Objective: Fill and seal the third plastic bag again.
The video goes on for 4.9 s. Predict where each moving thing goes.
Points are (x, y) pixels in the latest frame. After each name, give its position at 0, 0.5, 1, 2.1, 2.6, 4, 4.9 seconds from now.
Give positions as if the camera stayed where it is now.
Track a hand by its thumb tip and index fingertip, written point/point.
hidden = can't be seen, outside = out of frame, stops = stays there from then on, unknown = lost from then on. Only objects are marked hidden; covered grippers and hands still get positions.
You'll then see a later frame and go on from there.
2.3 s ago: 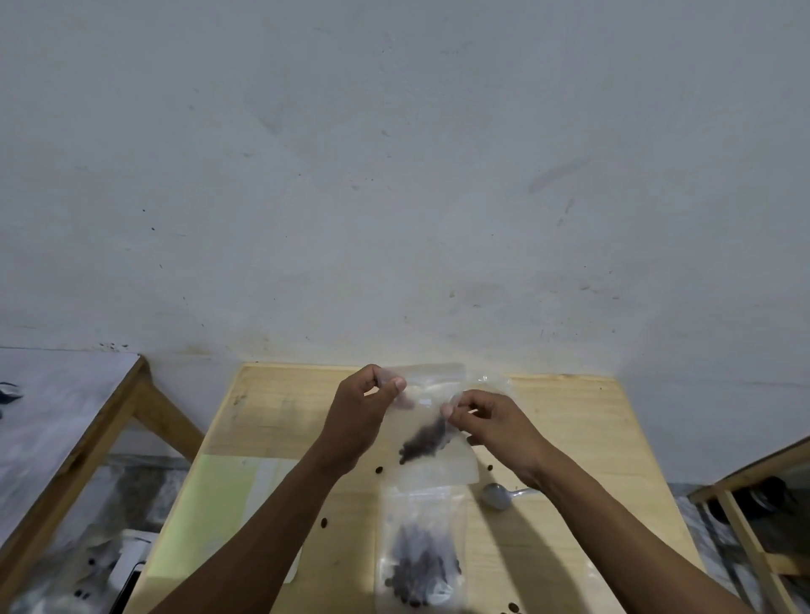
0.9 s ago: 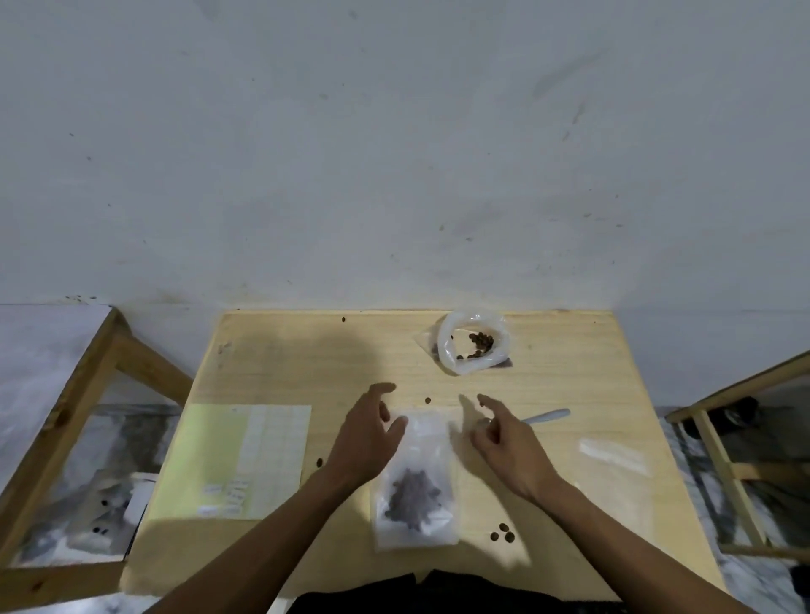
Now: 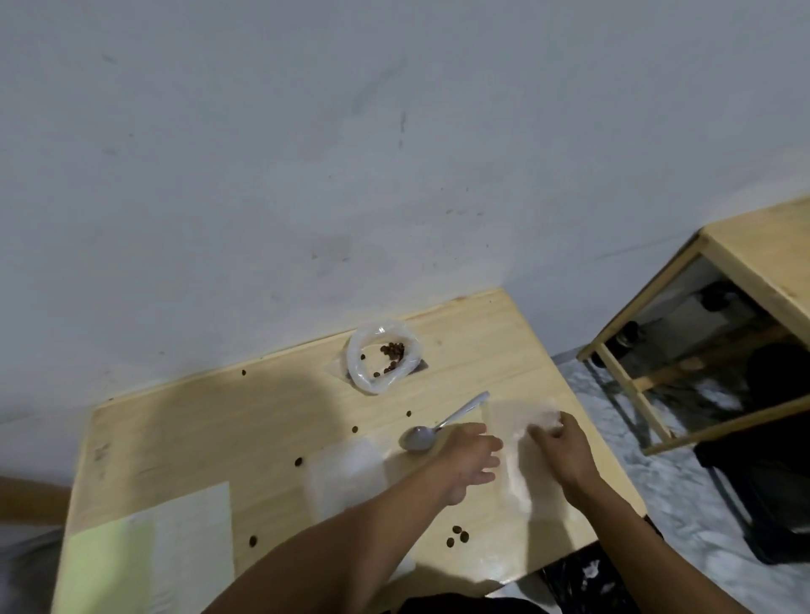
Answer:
clear zip bag: (525, 453) (385, 353) (343, 364) (357, 366) (368, 368) (357, 370) (371, 385)
metal spoon: (444, 422) (444, 422) (444, 422) (444, 422) (444, 422) (444, 422) (414, 346)
left hand: (502, 444)/(491, 430) (388, 322)/(397, 327) (349, 339)/(355, 340) (358, 352)/(363, 366) (363, 376)/(353, 396) (369, 393)/(340, 353) (361, 410)/(363, 375)
right hand: (533, 427)/(541, 422) (427, 355)/(412, 334) (355, 355)/(354, 345) (372, 365)/(376, 376) (394, 349)/(397, 368) (416, 352)/(414, 365) (440, 359)/(426, 355)

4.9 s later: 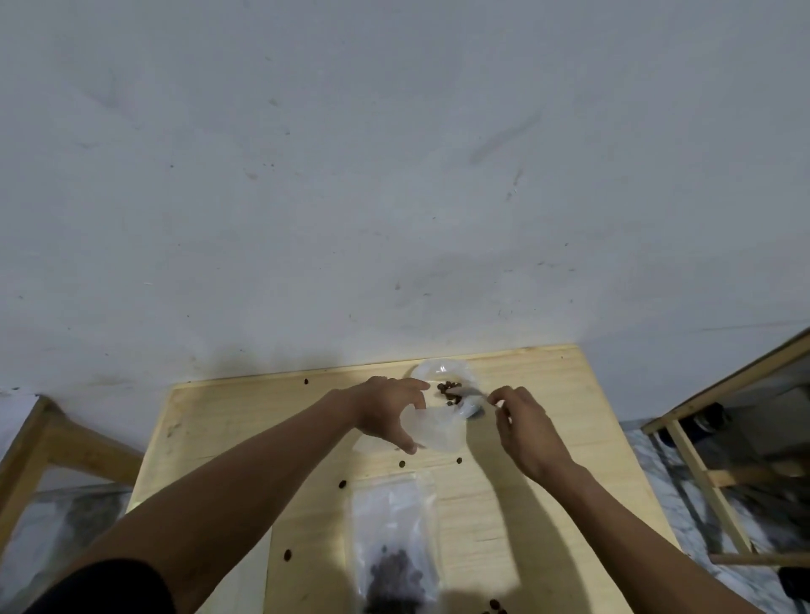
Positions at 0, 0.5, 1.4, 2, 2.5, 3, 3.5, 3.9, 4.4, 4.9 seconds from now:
clear zip bag: (433, 427) (425, 448) (440, 452) (439, 447) (426, 431) (423, 413) (422, 412) (433, 423) (450, 429) (443, 431)
metal spoon: (482, 395) (476, 407) (478, 393) (461, 422) (477, 407) (510, 395) (477, 389) (475, 380) (480, 392) (471, 402)
round open plastic supply bag: (447, 384) (447, 384) (447, 384) (441, 400) (435, 383) (435, 383) (435, 383) (435, 383) (438, 377) (443, 383)
left hand: (415, 447)/(422, 411) (408, 463)/(414, 427) (426, 474)/(427, 429) (427, 462)/(426, 428) (413, 452)/(410, 411) (417, 440)/(403, 400) (417, 443)/(400, 402) (427, 451)/(417, 409) (439, 447)/(432, 414) (427, 453)/(421, 418)
right hand: (505, 413)/(490, 405) (505, 437)/(481, 416) (491, 403)/(483, 386) (477, 424)/(468, 421) (505, 407)/(492, 403) (546, 381)/(528, 385) (502, 376)/(488, 378) (489, 385)/(476, 376) (506, 403)/(491, 395) (499, 408)/(488, 402)

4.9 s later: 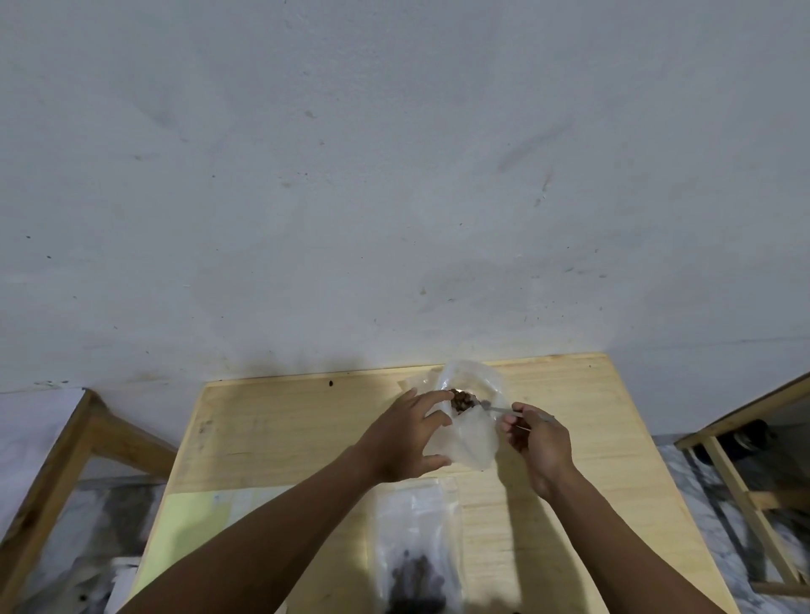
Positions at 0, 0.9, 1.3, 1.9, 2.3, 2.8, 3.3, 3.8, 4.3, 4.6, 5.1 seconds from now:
clear zip bag: (466, 438) (449, 419) (448, 436) (456, 465) (447, 470) (458, 458) (471, 425) (457, 454) (454, 461) (442, 468) (453, 439)
metal spoon: (496, 409) (490, 400) (517, 381) (482, 434) (495, 422) (506, 417) (511, 426) (479, 422) (491, 427) (505, 417) (499, 411)
round open plastic supply bag: (468, 389) (456, 399) (456, 399) (456, 399) (456, 399) (470, 409) (477, 390) (464, 404) (469, 412) (466, 411) (463, 395)
left hand: (450, 459)/(444, 423) (443, 449)/(430, 405) (438, 464)/(433, 423) (438, 482)/(442, 442) (429, 483)/(432, 444) (441, 482)/(443, 439) (457, 448)/(452, 411) (443, 481)/(440, 440) (442, 492)/(430, 456) (434, 498)/(421, 463) (446, 468)/(432, 430)
right hand: (524, 417)/(512, 410) (507, 392)/(491, 396) (539, 379)/(523, 378) (501, 436)/(490, 431) (510, 439)/(521, 425) (526, 426)/(518, 413) (526, 430)/(514, 421) (505, 434)/(493, 426) (503, 449)/(504, 434) (511, 437)/(525, 428) (522, 429)/(516, 415)

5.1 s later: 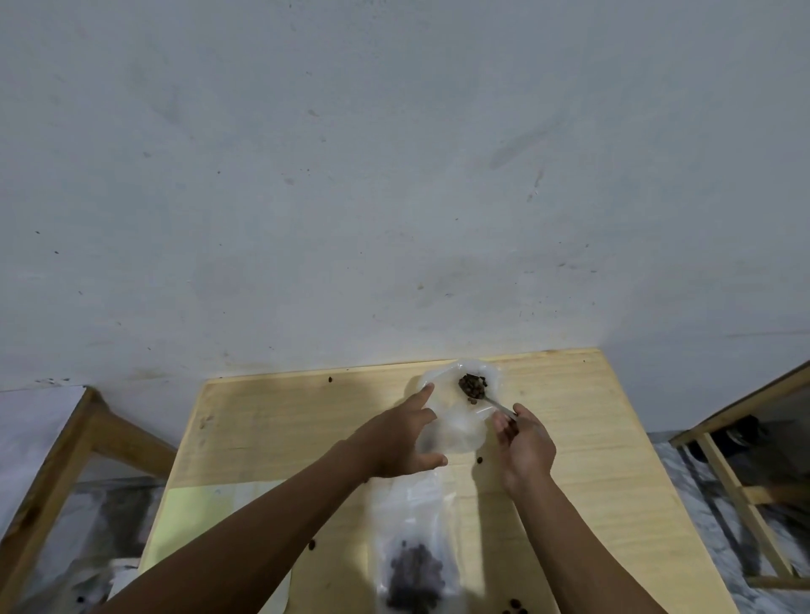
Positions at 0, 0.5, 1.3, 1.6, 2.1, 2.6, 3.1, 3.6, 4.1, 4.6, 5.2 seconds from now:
clear zip bag: (451, 430) (448, 413) (450, 408) (454, 411) (460, 418) (461, 435) (449, 416) (447, 408) (442, 404) (440, 401) (415, 399)
metal spoon: (496, 404) (512, 406) (536, 393) (500, 400) (508, 397) (492, 398) (493, 385) (495, 378) (489, 390) (523, 389) (536, 402)
round open plastic supply bag: (461, 386) (467, 381) (467, 381) (467, 381) (467, 381) (472, 379) (461, 370) (461, 358) (449, 370) (451, 377) (451, 377)
left hand: (445, 458)/(430, 422) (442, 438)/(430, 397) (453, 432)/(436, 393) (452, 436)/(436, 398) (450, 441)/(442, 410) (448, 454)/(441, 419) (446, 446)/(434, 412) (453, 438)/(434, 388) (438, 432)/(424, 398) (441, 428)/(426, 393) (423, 429)/(397, 400)
right hand: (518, 422)/(512, 408) (545, 399)/(524, 399) (574, 376)/(550, 386) (516, 385)/(499, 391) (548, 395)/(540, 388) (520, 419)/(519, 404) (521, 400)/(518, 385) (520, 388)/(517, 374) (524, 389)/(516, 379) (562, 362)/(543, 360) (580, 375)/(571, 374)

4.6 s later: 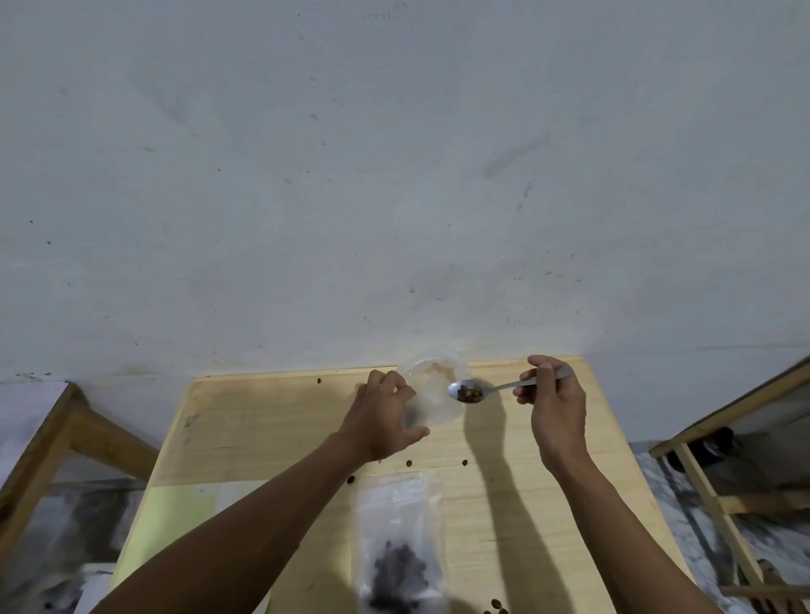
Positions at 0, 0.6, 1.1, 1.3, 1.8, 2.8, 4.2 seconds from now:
clear zip bag: (428, 403) (403, 400) (394, 412) (404, 406) (443, 381) (443, 397) (350, 448)
metal spoon: (508, 386) (522, 396) (520, 453) stops
left hand: (428, 429)/(414, 394) (410, 429)/(385, 400) (404, 442)/(375, 410) (414, 437)/(386, 407) (452, 411)/(430, 380) (404, 351)/(398, 366) (327, 432)/(333, 420)
right hand: (546, 366)/(529, 363) (563, 379)/(555, 377) (556, 450)/(555, 456) (554, 442)/(569, 454) (464, 376)/(458, 372) (472, 347)/(482, 372) (385, 384)/(393, 399)

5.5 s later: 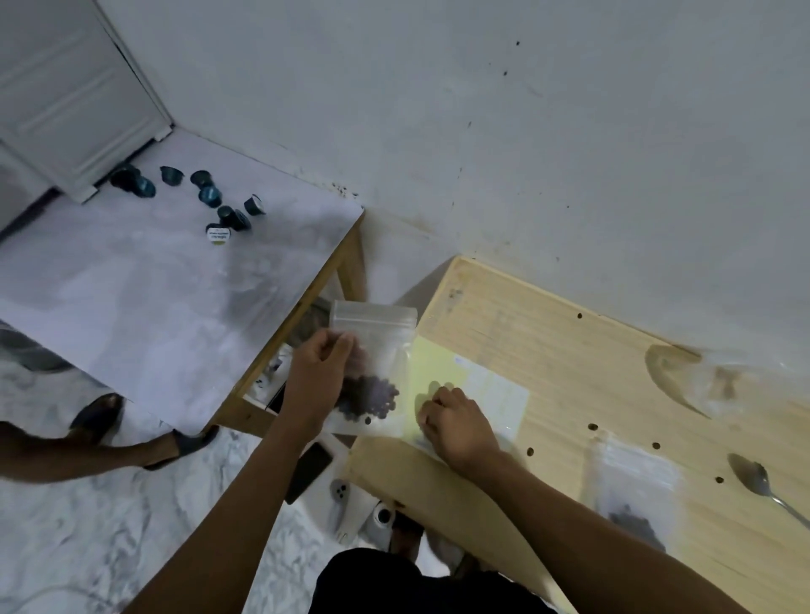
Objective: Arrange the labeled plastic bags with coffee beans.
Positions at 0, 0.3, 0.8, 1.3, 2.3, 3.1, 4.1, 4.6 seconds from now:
clear zip bag with coffee beans: (637, 503) (637, 503) (637, 503) (637, 503) (637, 503) (637, 503) (627, 500) (487, 383)
clear zip bag: (368, 368) (405, 360) (554, 334) (598, 329) (534, 324) (531, 316) (536, 320) (536, 320)
small white label sticker: hidden (471, 361) (552, 287) (588, 281) (536, 304) (530, 301) stops
left hand: (348, 335)/(355, 343) (388, 323)/(394, 334) (534, 276)/(538, 282) (588, 276)/(588, 276) (514, 339)/(515, 300) (501, 329)/(487, 296) (623, 454)/(621, 457) (476, 336)/(482, 349)
right hand: (426, 419)/(426, 424) (478, 364)/(471, 365) (562, 284)/(570, 284) (598, 276)/(629, 275) (547, 354)/(578, 316) (544, 352)/(565, 331) (680, 495)/(683, 510) (535, 412)/(525, 414)

